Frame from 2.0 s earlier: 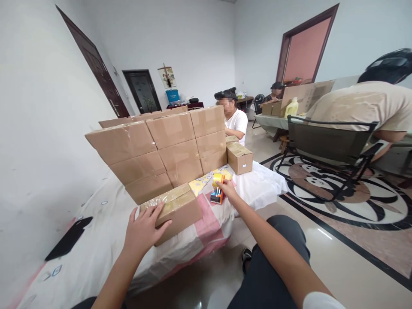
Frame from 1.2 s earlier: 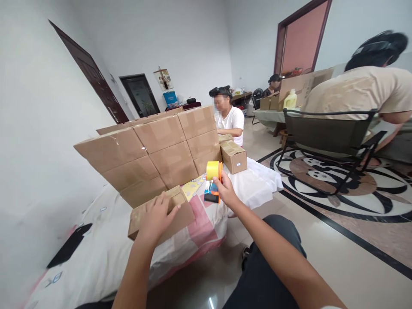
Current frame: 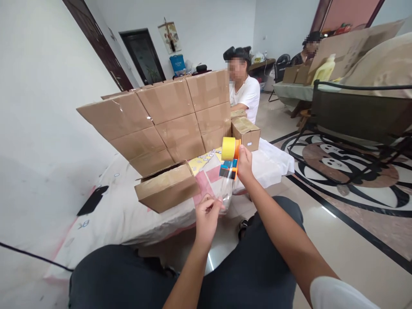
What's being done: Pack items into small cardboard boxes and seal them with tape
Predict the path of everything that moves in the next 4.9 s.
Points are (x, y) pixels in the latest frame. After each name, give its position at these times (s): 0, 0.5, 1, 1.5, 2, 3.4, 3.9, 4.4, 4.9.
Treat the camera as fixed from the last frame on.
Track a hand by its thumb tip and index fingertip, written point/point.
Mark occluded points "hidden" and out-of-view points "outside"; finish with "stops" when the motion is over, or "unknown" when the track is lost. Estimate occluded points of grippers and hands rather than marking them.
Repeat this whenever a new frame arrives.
tape dispenser with yellow roll: (230, 157) (231, 157) (228, 159) (227, 160) (226, 161) hidden (218, 173) (216, 172) (221, 164)
strip of clear tape: (223, 191) (224, 193) (224, 195) (238, 196) (243, 201) (223, 196) (233, 208) (232, 203) (217, 200)
left hand: (222, 199)/(226, 211) (222, 199)/(226, 211) (225, 203)/(231, 215) (243, 206)/(250, 219) (246, 208)/(253, 223) (226, 203)/(229, 214) (225, 209)/(232, 214) (231, 211)/(237, 216) (216, 206)/(221, 212)
right hand: (242, 144)/(237, 153) (238, 149)/(236, 158) (233, 151)/(231, 149) (237, 149)/(232, 156) (228, 154)/(228, 156) unknown

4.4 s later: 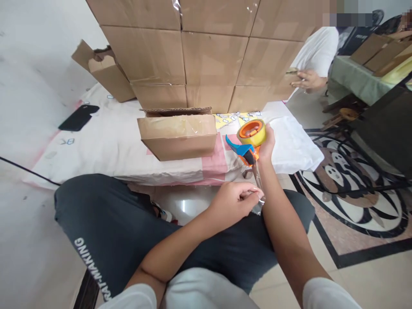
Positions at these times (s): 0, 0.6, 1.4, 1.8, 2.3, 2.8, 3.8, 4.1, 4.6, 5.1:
tape dispenser with yellow roll: (248, 141) (259, 134) (268, 142) (324, 141) (252, 138) (257, 132) stops
strip of clear tape: (258, 185) (242, 175) (241, 175) (221, 175) (201, 167) (186, 165) (212, 115) (192, 104) (184, 106) (202, 120)
left hand: (262, 195)/(264, 202) (244, 183)/(241, 189) (232, 175)/(233, 177) (216, 176)/(218, 177) (200, 163)/(203, 172) (183, 156)/(187, 168) (157, 118)/(152, 89) (176, 138)/(175, 120) (178, 140)/(175, 121) (177, 141)/(175, 124)
right hand: (270, 121)/(255, 126) (277, 116)/(265, 119) (299, 126)/(280, 130) (341, 120)/(310, 124) (257, 122)/(254, 129) (193, 165)/(189, 146) (225, 101)/(226, 110) (189, 89)/(197, 97) (180, 98)/(189, 97) (203, 132)/(209, 105)

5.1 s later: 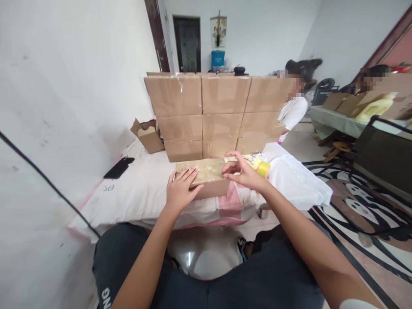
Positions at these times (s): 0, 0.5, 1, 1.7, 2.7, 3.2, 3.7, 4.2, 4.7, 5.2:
strip of clear tape: (222, 168) (230, 171) (226, 174) (227, 173) (227, 174) (229, 174) (232, 171) (227, 170) stops
left hand: (201, 183)/(199, 171) (201, 184)/(201, 172) (201, 184)/(201, 172) (201, 185)/(201, 172) (201, 185)/(201, 172) (201, 185)/(201, 172) (200, 184)/(201, 174) (200, 184)/(205, 174) (220, 183)/(210, 178) (218, 182)/(210, 177)
right hand: (224, 177)/(226, 158) (233, 178)/(233, 157) (231, 183)/(228, 162) (233, 185)/(227, 165) (234, 188)/(225, 168) (236, 186)/(229, 166) (236, 184)/(232, 164) (230, 179)/(227, 160) stops

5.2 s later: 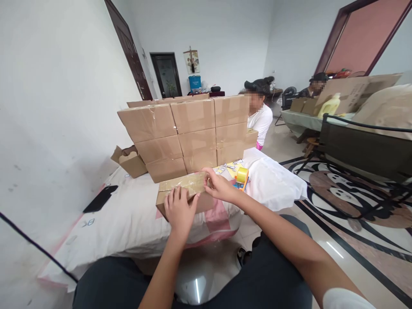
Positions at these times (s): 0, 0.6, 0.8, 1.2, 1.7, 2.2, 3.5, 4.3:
left hand: (197, 195)/(190, 191) (200, 194)/(189, 191) (201, 193)/(188, 190) (201, 193)/(188, 190) (200, 194)/(188, 192) (201, 195)/(188, 192) (200, 194)/(188, 192) (208, 204)/(211, 187)
right hand: (207, 188)/(199, 172) (206, 187)/(199, 170) (206, 186)/(198, 170) (206, 182)/(200, 170) (206, 175)/(202, 168) (201, 169)/(201, 171) (194, 173)/(197, 172) (204, 175)/(202, 178)

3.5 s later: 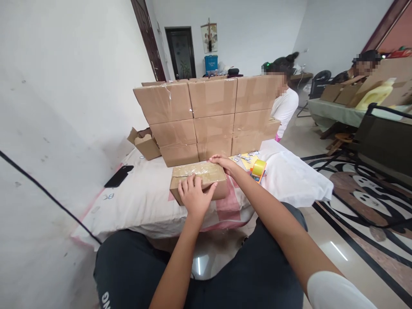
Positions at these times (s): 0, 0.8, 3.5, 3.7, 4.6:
small cardboard box: (198, 182) (197, 183) (276, 144) stops
small cardboard box: (145, 143) (145, 143) (145, 143) (145, 143) (123, 150)
plastic-wrapped item: hidden hidden (155, 140) (155, 140) (142, 157)
left hand: (214, 183)/(202, 179) (223, 194)/(227, 177) (183, 243)/(179, 250) (146, 174)/(140, 175) (113, 160)/(117, 161)
right hand: (209, 161)/(212, 160) (219, 164)/(217, 167) unknown

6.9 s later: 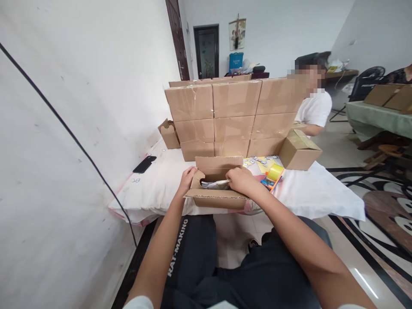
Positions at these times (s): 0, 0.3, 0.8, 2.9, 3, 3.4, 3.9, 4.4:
small cardboard box: (216, 186) (216, 186) (221, 186) (218, 196) (218, 196) (217, 195) (219, 190) (222, 192)
plastic-wrapped item: (215, 183) (215, 181) (219, 185) hidden hidden (221, 193) (221, 193) hidden

